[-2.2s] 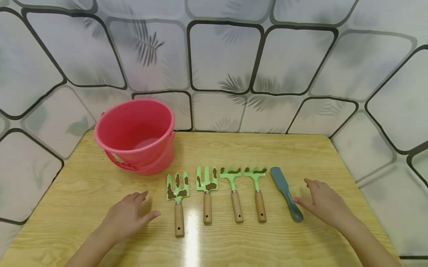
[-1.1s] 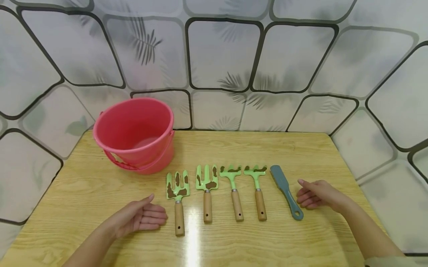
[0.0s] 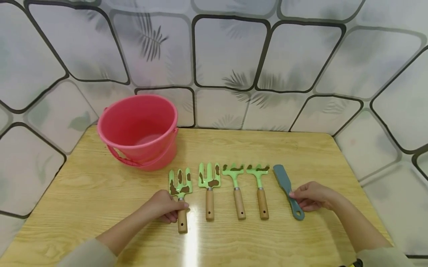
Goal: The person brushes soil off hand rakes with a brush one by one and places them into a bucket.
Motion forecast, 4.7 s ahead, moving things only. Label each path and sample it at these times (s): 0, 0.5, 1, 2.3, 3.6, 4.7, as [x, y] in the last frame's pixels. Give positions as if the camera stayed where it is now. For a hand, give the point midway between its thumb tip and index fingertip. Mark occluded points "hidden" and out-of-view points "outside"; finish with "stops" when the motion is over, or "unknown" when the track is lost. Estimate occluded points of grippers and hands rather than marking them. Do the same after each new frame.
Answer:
green three-pronged hand rake with wooden handle: [181, 197] [178, 196] [174, 196] [193, 198] [200, 202] [195, 200]
blue-gray brush: [288, 191] [290, 191] [291, 189] [287, 183] [228, 196] [225, 188]
left hand: [183, 210] [180, 209] [177, 204] [197, 210] [207, 216] [202, 214]
right hand: [291, 197] [292, 198] [290, 195] [289, 190] [233, 208] [225, 197]

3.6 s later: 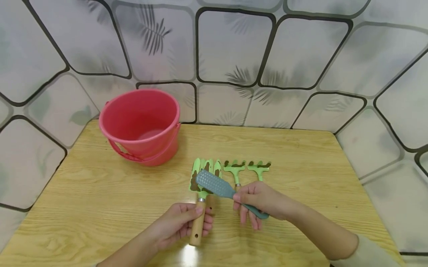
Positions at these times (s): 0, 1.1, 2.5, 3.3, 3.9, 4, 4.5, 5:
green three-pronged hand rake with wooden handle: [203, 198] [198, 196] [193, 198] [186, 201] [188, 197] [189, 198] [195, 205] [205, 209]
blue-gray brush: [231, 193] [227, 184] [231, 192] [225, 169] [229, 196] [229, 200] [222, 204] [196, 185]
left hand: [209, 212] [205, 210] [200, 211] [192, 213] [194, 209] [194, 210] [198, 218] [209, 224]
right hand: [235, 204] [227, 194] [232, 202] [224, 178] [233, 208] [234, 211] [228, 214] [201, 196]

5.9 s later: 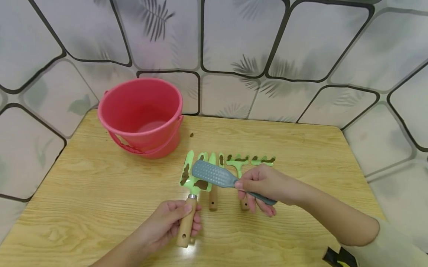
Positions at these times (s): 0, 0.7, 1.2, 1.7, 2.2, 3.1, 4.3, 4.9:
green three-pronged hand rake with wooden handle: [193, 195] [192, 200] [194, 205] [205, 208] [195, 197] [197, 198] [199, 191] [193, 193]
blue-gray brush: [233, 182] [240, 195] [215, 198] [189, 170] [216, 173] [210, 189] [234, 175] [237, 193]
left hand: [198, 208] [194, 216] [196, 219] [207, 222] [200, 211] [205, 212] [205, 203] [198, 206]
right hand: [239, 194] [248, 208] [223, 209] [197, 184] [222, 186] [215, 199] [238, 187] [242, 205]

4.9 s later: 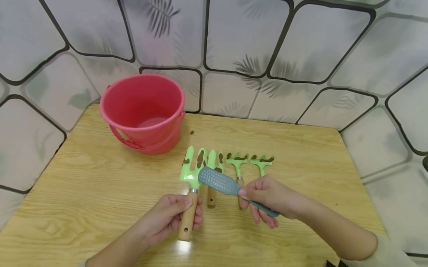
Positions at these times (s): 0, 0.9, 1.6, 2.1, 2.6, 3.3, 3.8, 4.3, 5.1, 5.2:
green three-pronged hand rake with wooden handle: [194, 189] [207, 201] [197, 192] [196, 198] [202, 204] [192, 191] [196, 199] [204, 207] [192, 200] [191, 201]
blue-gray brush: [237, 190] [221, 157] [242, 185] [232, 197] [223, 177] [233, 179] [235, 189] [209, 168] [253, 179] [254, 182]
left hand: [198, 202] [211, 215] [203, 204] [203, 211] [206, 220] [198, 203] [200, 213] [206, 222] [195, 214] [194, 215]
right hand: [242, 202] [222, 167] [244, 196] [236, 208] [223, 187] [233, 187] [239, 199] [212, 176] [257, 189] [259, 192]

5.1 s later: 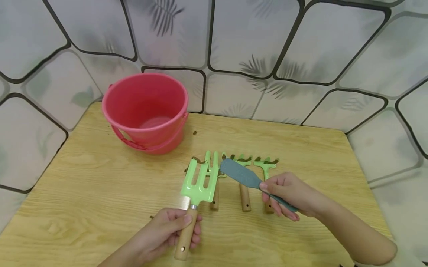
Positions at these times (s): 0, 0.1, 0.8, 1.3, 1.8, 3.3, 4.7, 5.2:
green three-pronged hand rake with wooden handle: [195, 205] [194, 205] [200, 218] [194, 208] [191, 202] [181, 190] [180, 194] [174, 190]
blue-gray brush: [257, 183] [259, 187] [226, 175] [224, 161] [231, 169] [245, 200] [214, 179] [254, 196]
left hand: [197, 219] [196, 220] [203, 234] [201, 226] [196, 217] [171, 191] [170, 193] [165, 190]
right hand: [262, 194] [264, 198] [229, 184] [226, 171] [235, 179] [250, 211] [220, 190] [259, 207]

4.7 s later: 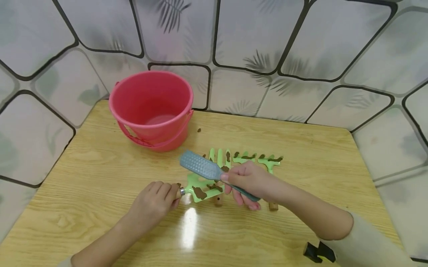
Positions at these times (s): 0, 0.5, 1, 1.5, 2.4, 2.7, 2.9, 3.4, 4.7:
green three-pronged hand rake with wooden handle: [186, 190] [180, 186] [181, 186] [196, 196] [182, 185] [182, 185] [184, 185] [196, 196] [192, 187]
blue-gray brush: [219, 175] [259, 192] [256, 203] [229, 187] [245, 186] [252, 201] [246, 203] [218, 193] [249, 200]
left hand: [176, 189] [172, 186] [171, 185] [185, 192] [173, 183] [173, 184] [176, 185] [186, 192] [183, 187]
right hand: [225, 186] [264, 203] [263, 214] [234, 198] [252, 198] [259, 211] [253, 213] [221, 203] [254, 210]

